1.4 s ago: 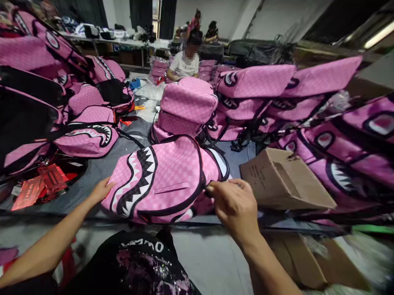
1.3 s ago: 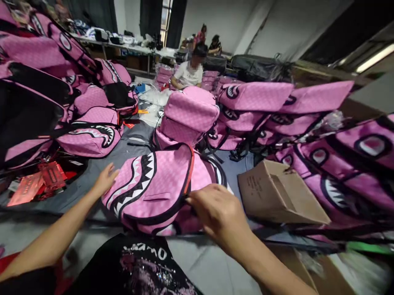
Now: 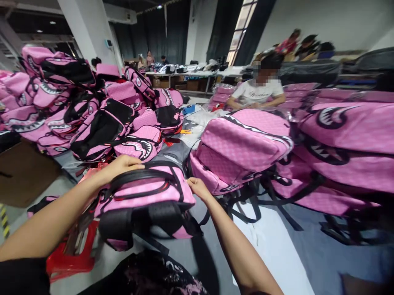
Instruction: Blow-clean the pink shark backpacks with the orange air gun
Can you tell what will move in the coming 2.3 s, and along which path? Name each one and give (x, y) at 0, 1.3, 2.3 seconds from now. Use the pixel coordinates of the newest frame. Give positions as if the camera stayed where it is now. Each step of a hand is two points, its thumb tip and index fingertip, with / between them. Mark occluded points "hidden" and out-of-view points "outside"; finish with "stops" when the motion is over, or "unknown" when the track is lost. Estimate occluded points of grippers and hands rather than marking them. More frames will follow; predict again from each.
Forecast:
pink shark backpack: (147, 201) (103, 204) (74, 203)
left hand: (144, 173)/(136, 179) (132, 163)/(139, 167) (115, 199)/(114, 203)
right hand: (183, 181)/(189, 188) (130, 196)/(137, 201) (126, 220)/(119, 231)

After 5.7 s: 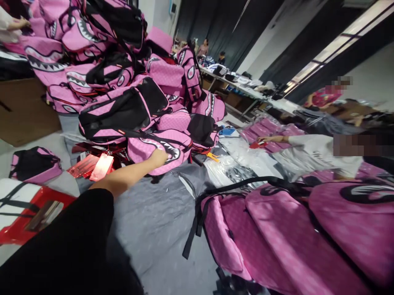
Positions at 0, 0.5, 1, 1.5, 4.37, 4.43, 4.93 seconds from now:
pink shark backpack: (160, 150) (164, 273) (149, 243) (147, 249) (146, 256) (146, 259) (158, 285)
left hand: (166, 159)/(166, 160) (122, 274)/(127, 271) (132, 269)/(145, 252) outside/(177, 276) (164, 282)/(158, 254) (166, 282)/(158, 254) outside/(165, 281)

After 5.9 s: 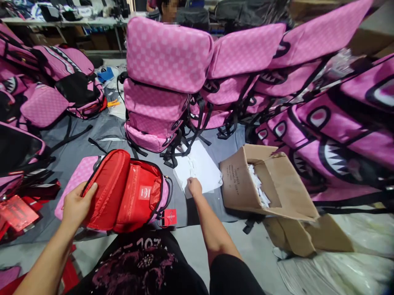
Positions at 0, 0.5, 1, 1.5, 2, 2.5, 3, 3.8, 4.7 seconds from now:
pink shark backpack: (114, 193) (121, 194) (126, 192) (127, 191) (126, 191) (125, 191) (122, 191) (122, 189) (109, 195)
white tissue paper sheet: (198, 168) (198, 168) (196, 170) (196, 171) (196, 170) (196, 169) (197, 168) (197, 168) (189, 178)
left hand: (96, 187)/(95, 188) (104, 190)/(100, 187) (108, 183)/(102, 170) (110, 185)/(103, 173) (110, 186)/(103, 173) (108, 185)/(100, 178) (110, 181)/(102, 184) (109, 180)/(102, 182) (100, 182)/(102, 186)
right hand: (189, 182)/(184, 181) (224, 178)/(221, 175) (210, 164)/(212, 165) (214, 164)/(212, 159) (213, 163)/(210, 163) (208, 159)/(209, 161) (210, 160)/(210, 160) (210, 157)/(212, 157) (163, 180)/(160, 173)

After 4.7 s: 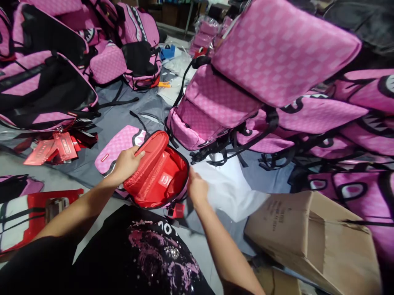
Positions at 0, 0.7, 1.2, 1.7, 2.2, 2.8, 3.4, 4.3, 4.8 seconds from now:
pink shark backpack: (147, 168) (126, 159) (132, 158) (138, 161) (140, 161) (141, 164) (145, 164) (137, 164) (132, 158)
white tissue paper sheet: (229, 190) (174, 174) (182, 180) (175, 179) (173, 180) (170, 178) (178, 177) (177, 175) (181, 188)
white tissue paper sheet: hidden (192, 178) (197, 193) (214, 191) (206, 189) (206, 189) (212, 189) (210, 181) (210, 181)
left hand: (144, 153)/(142, 157) (136, 148)/(137, 146) (144, 162)/(150, 160) (167, 189)/(171, 177) (168, 188)/(171, 176) (165, 188)/(170, 176) (170, 187)/(174, 175) (141, 149)/(142, 138) (136, 145)/(140, 136)
right hand: (193, 178)/(191, 169) (152, 171)/(150, 167) (199, 188)/(211, 188) (233, 192)/(229, 192) (229, 182)/(225, 177) (229, 177)/(226, 175) (209, 187)/(211, 177) (165, 193)/(164, 185) (164, 184)/(168, 170)

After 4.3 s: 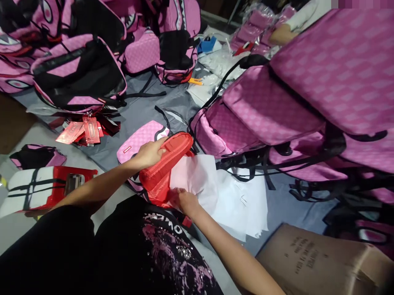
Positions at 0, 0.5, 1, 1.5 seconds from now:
pink shark backpack: (157, 164) (153, 156) (155, 156) (159, 158)
white tissue paper sheet: (194, 182) (195, 196) (190, 190) (190, 183)
right hand: (178, 197)/(177, 188) (178, 187)/(184, 173) (175, 176)/(181, 163) (167, 183)/(171, 169)

